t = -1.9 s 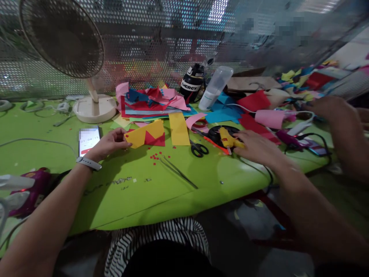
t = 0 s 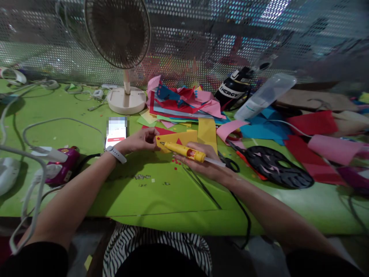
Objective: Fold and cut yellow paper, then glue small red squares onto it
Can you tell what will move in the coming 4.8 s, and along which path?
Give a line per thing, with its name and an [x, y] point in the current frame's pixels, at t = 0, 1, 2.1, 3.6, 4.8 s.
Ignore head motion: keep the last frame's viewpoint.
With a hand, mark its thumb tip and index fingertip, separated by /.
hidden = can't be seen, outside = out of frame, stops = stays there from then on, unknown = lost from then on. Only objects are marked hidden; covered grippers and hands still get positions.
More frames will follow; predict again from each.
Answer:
yellow hot glue gun: [186, 152] [186, 153] hidden [279, 164] [279, 164]
metal tweezers: [205, 189] [205, 189] [205, 189] [227, 178] [215, 151]

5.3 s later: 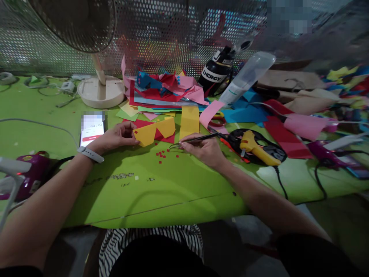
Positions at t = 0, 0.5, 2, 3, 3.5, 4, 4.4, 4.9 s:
yellow paper glasses cutout: [155, 130] [155, 130] [158, 127] [157, 127] [158, 128] [160, 128] [162, 136] [161, 147]
metal tweezers: [196, 139] [194, 143] [178, 142] [180, 137] [180, 137] [184, 132] stops
small red paper square: hidden hidden hidden hidden hidden [152, 143] [151, 146] [149, 150]
left hand: [140, 144]/[136, 133] [141, 144]/[135, 133] [147, 147]/[144, 136] [147, 146]/[145, 137] [148, 149]/[145, 138] [149, 149]/[148, 141] [150, 152]/[147, 144] [150, 157]/[148, 148]
right hand: [180, 145]/[181, 145] [179, 147]/[179, 148] [162, 148]/[158, 144] [163, 142]/[165, 140] [164, 141]/[166, 140] [170, 133]/[171, 133] [169, 134]/[170, 135] [168, 137]/[168, 139]

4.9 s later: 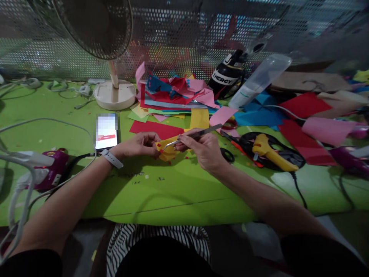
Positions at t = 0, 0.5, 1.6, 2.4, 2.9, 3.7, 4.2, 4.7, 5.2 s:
yellow paper glasses cutout: [171, 146] [172, 150] [171, 152] [173, 141] [174, 139] [174, 136] [170, 137] [173, 137] [174, 140]
right hand: [180, 137]/[179, 139] [178, 141]/[180, 141] [176, 145]/[178, 144] [180, 137]/[182, 137] [183, 135]/[183, 136] stops

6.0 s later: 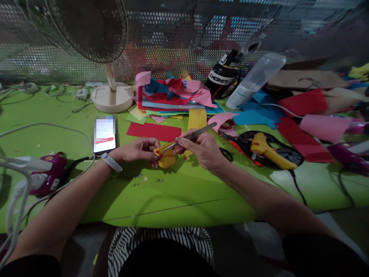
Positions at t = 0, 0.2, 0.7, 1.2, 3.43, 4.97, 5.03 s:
yellow paper glasses cutout: [170, 155] [170, 155] [174, 149] [167, 152] [156, 120] [164, 119] [164, 119]
yellow hot glue gun: [269, 151] [269, 151] [269, 151] [269, 151] [260, 145] [167, 124] [167, 123]
metal tweezers: [190, 136] [191, 136] [202, 128] [183, 146] [180, 148] stops
small red paper square: hidden hidden hidden [157, 152] [137, 118] hidden hidden
left hand: [161, 161]/[158, 154] [162, 161]/[158, 154] [160, 155]/[154, 149] [162, 160]/[156, 147] [137, 122]/[132, 115] [144, 125]/[142, 118] [144, 124]/[142, 118]
right hand: [177, 140]/[178, 141] [177, 141]/[178, 142] [191, 126]/[192, 129] [175, 144]/[165, 139] [257, 154]/[258, 148] [163, 138]/[162, 142] [162, 138]/[163, 140]

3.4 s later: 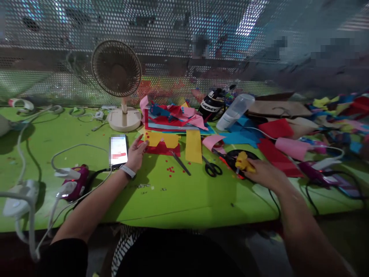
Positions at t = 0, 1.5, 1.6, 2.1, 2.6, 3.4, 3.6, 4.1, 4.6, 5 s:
yellow hot glue gun: [244, 162] [173, 148] [173, 148] [174, 148] [174, 149] [174, 149] [174, 150] [174, 150] [226, 155] [243, 162]
small red paper square: [148, 138] hidden hidden [155, 139] [155, 139] [155, 139] [156, 139] [155, 139] [149, 136] [148, 135]
left hand: [148, 141]/[143, 135] [154, 144]/[151, 138] [154, 144]/[152, 138] [155, 144]/[152, 139] [155, 144]/[152, 139] [155, 144]/[152, 139] [155, 144]/[153, 139] [155, 144]/[152, 139] [150, 141]/[146, 140] [149, 139]/[145, 137]
right hand: [244, 170]/[245, 164] [169, 155]/[167, 158] [168, 155]/[169, 157] [168, 154]/[168, 156] [169, 155]/[169, 158] [168, 156]/[171, 157] [168, 157]/[172, 159] [169, 157]/[175, 158] [219, 159]/[227, 159] [241, 168]/[245, 164]

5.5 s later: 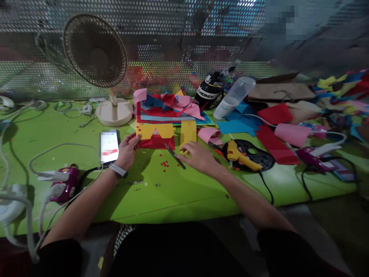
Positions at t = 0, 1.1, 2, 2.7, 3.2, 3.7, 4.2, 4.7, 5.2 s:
metal tweezers: [176, 157] [183, 143] [185, 152] [183, 156] [183, 156] [182, 157] [184, 156] [192, 156] [189, 161]
right hand: [178, 155]/[182, 154] [189, 148]/[178, 142] [171, 154]/[168, 151] [171, 157]/[168, 155] [170, 157]/[167, 156] [169, 158]/[167, 156] [170, 158]/[167, 156] [178, 160]/[174, 153] [177, 163]/[173, 161]

